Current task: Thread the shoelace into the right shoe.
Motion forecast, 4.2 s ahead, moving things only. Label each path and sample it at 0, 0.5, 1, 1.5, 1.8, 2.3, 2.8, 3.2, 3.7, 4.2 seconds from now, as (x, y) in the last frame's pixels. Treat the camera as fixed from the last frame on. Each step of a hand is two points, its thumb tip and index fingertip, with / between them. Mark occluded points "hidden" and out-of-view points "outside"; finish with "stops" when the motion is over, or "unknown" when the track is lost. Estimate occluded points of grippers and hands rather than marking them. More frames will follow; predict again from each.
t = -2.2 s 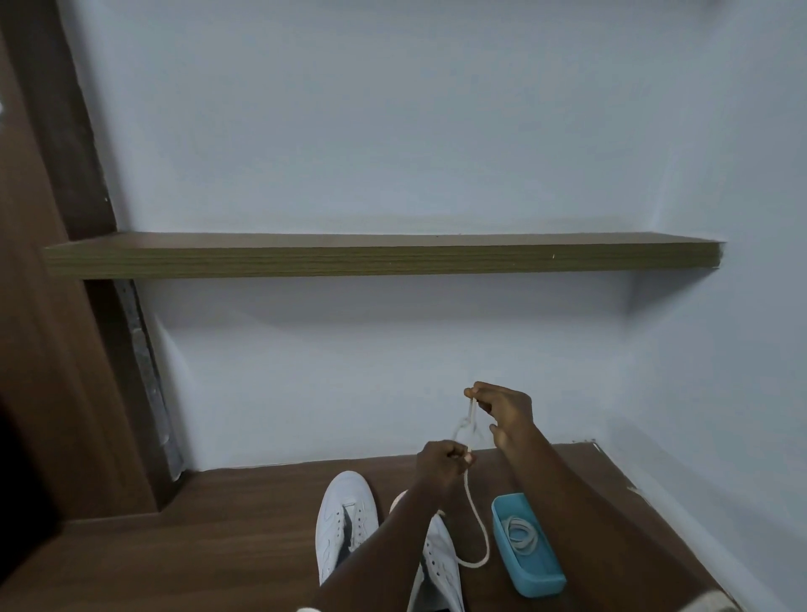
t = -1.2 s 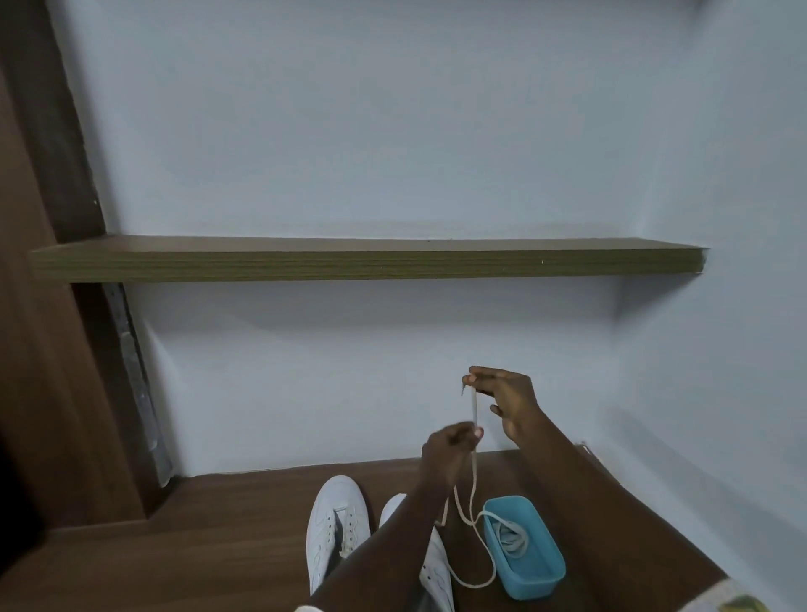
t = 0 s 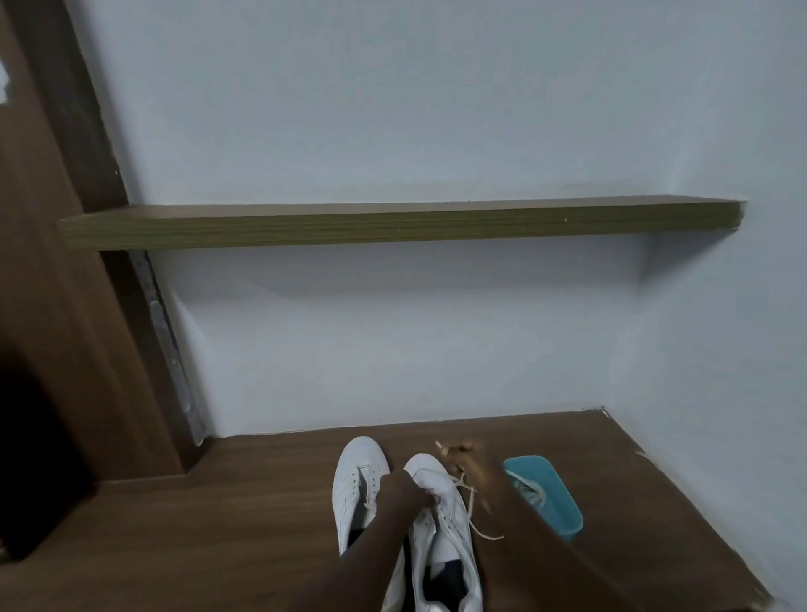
white shoelace: (469, 490) (477, 471) (473, 473) (473, 470) (474, 469) (473, 470) (463, 477) (461, 484) (469, 493) (404, 482)
white sneaker (right shoe): (441, 535) (439, 538) (439, 542) (443, 540) (443, 542) (444, 543) (441, 548) (442, 553) (445, 552) (448, 541)
left hand: (429, 496)/(415, 499) (401, 501)/(397, 514) (407, 503)/(410, 518) (419, 499)/(416, 512) (400, 490)/(397, 486) (413, 499)/(424, 505) (376, 485)/(379, 481) (354, 453)/(351, 449) (410, 488)/(416, 490) (326, 462)/(329, 461)
right hand: (443, 453)/(446, 460) (435, 508)/(425, 513) (427, 494)/(424, 507) (433, 505)/(415, 509) (436, 494)/(442, 488) (429, 512)/(443, 505) (436, 542)/(448, 538) (431, 521)/(441, 518) (433, 522)/(443, 514) (442, 508)/(448, 504)

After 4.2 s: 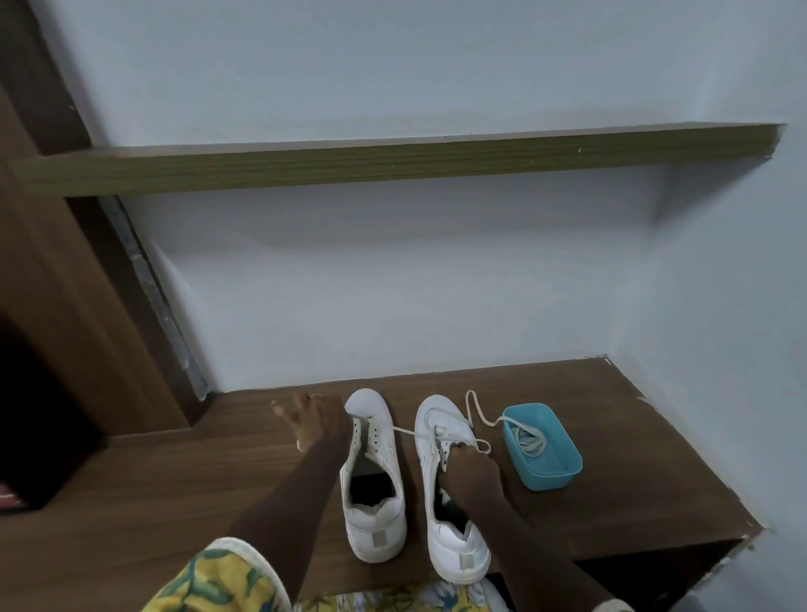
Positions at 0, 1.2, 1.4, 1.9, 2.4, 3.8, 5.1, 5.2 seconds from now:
white shoelace: (406, 432) (399, 427) (399, 419) (411, 437) (426, 431) (442, 424) (456, 373) (454, 370)
left hand: (327, 415)/(331, 414) (364, 420)/(364, 424) (410, 424)/(412, 417) (394, 429)/(396, 430) (414, 419)/(419, 422) (430, 415)/(435, 423) (467, 371)/(466, 385) (451, 375)/(456, 384)
right hand: (444, 456)/(450, 451) (442, 457)/(450, 446) (443, 459)/(452, 445) (445, 458)/(453, 446) (445, 455)/(454, 445) (452, 436)/(457, 446) (455, 361)/(448, 369) (455, 353)/(451, 363)

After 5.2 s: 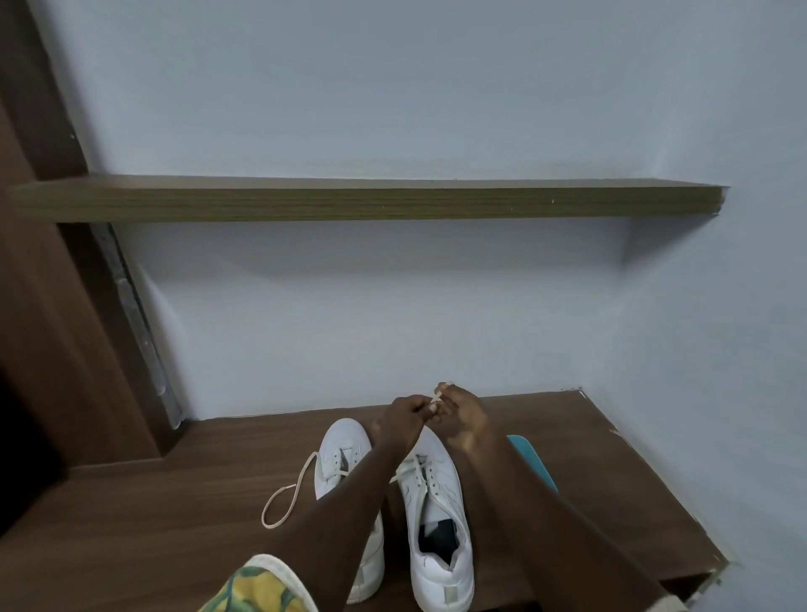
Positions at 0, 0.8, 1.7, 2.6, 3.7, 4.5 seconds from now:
white shoelace: (435, 401) (438, 399) (423, 422) (420, 438) (411, 470) (430, 466)
left hand: (432, 406)/(437, 415) (442, 410)/(438, 400) (401, 439)/(394, 443) (423, 430)/(428, 437) (419, 458)/(416, 466) (430, 464)/(420, 447)
right hand: (436, 385)/(433, 395) (439, 384)/(434, 388) (457, 387)/(455, 388) (427, 425)/(430, 425) (449, 467)/(453, 479) (449, 476)/(448, 477)

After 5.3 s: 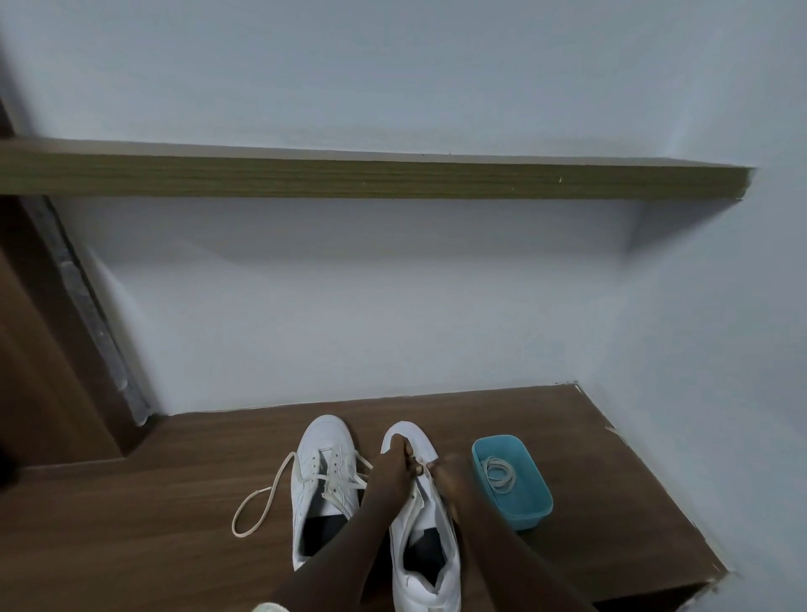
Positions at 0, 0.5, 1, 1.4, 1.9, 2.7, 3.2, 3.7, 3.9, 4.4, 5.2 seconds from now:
white shoelace: (416, 468) (443, 460) (425, 467) (432, 466) (418, 466) (421, 470) (411, 467) (415, 468) (410, 470) stops
left hand: (400, 464)/(410, 460) (397, 464)/(414, 469) (395, 455)/(408, 456) (407, 456)/(402, 460) (394, 452)/(404, 458) (387, 445)/(402, 445) (376, 455)/(401, 443) (389, 464)/(401, 459) (394, 462)/(400, 453) (387, 467)/(382, 469) (373, 462)/(378, 461)

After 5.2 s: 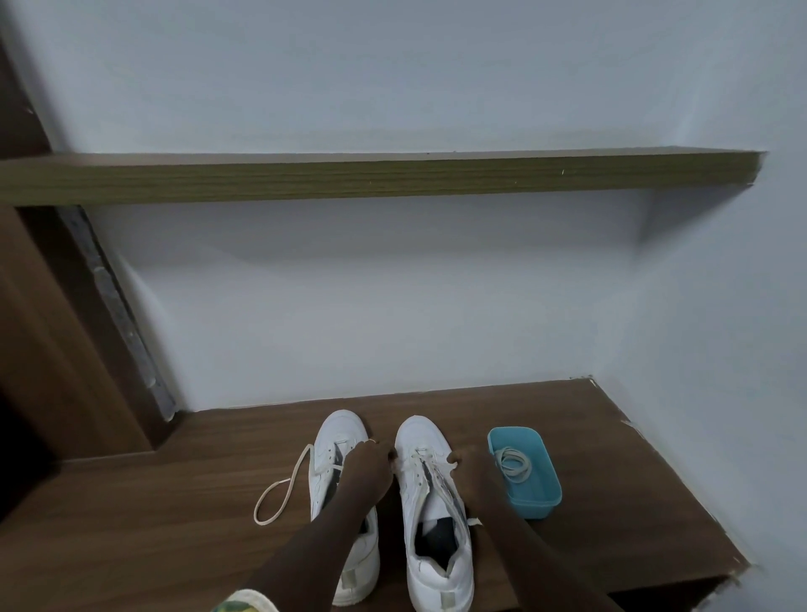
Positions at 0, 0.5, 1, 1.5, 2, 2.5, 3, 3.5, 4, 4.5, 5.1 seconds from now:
white shoelace: (419, 463) (403, 469) (384, 457) (393, 420) (387, 411) (376, 428) (380, 431) (379, 437) (373, 444) (370, 472) (384, 495)
left hand: (386, 454)/(392, 453) (392, 476)/(396, 480) (396, 455)/(401, 468) (388, 408)/(397, 411) (387, 392)/(395, 389) (376, 375)/(380, 370) (376, 383)/(384, 382) (377, 386)/(381, 396) (364, 387)/(373, 387) (366, 373)/(373, 373) (403, 432)/(405, 434)
right hand: (457, 468)/(447, 454) (458, 463)/(441, 454) (441, 466)/(440, 475) (416, 432)/(410, 436) (388, 409)/(382, 410) (398, 455)/(395, 457) (383, 444)/(387, 445) (381, 427)/(374, 430) (381, 460)/(376, 462) (393, 475)/(388, 466) (426, 484)/(436, 467)

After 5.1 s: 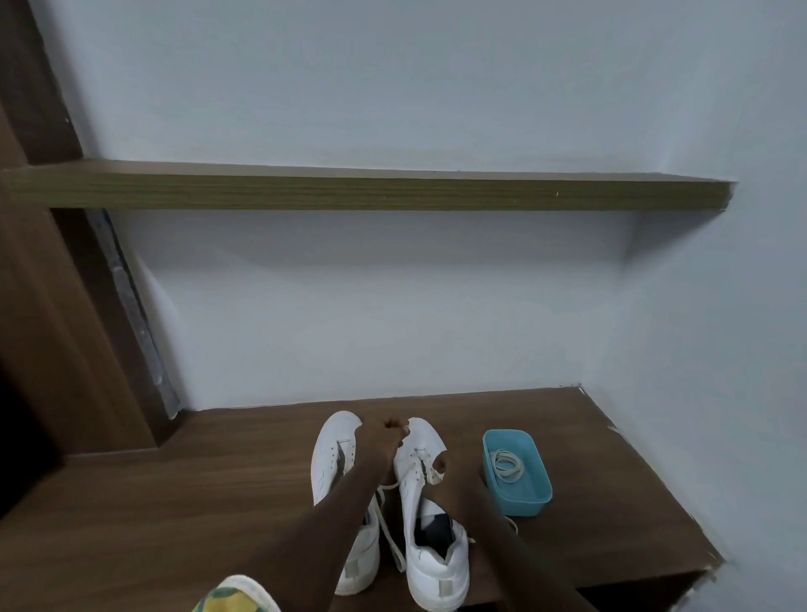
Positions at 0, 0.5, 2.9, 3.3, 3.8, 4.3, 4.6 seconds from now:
white shoelace: (386, 490) (402, 493) (478, 500) (471, 507) (485, 503) (478, 507) (463, 501)
left hand: (404, 431)/(406, 432) (417, 453)/(414, 463) (410, 438)/(417, 442) (411, 446)/(423, 450) (402, 436)/(410, 445) (394, 439)/(412, 432) (395, 435)/(412, 428)
right hand: (425, 481)/(434, 465) (446, 475)/(443, 480) (481, 439)/(474, 437) (456, 461)/(448, 466) (502, 473)/(503, 459) (471, 468)/(470, 470) (447, 474)/(430, 478)

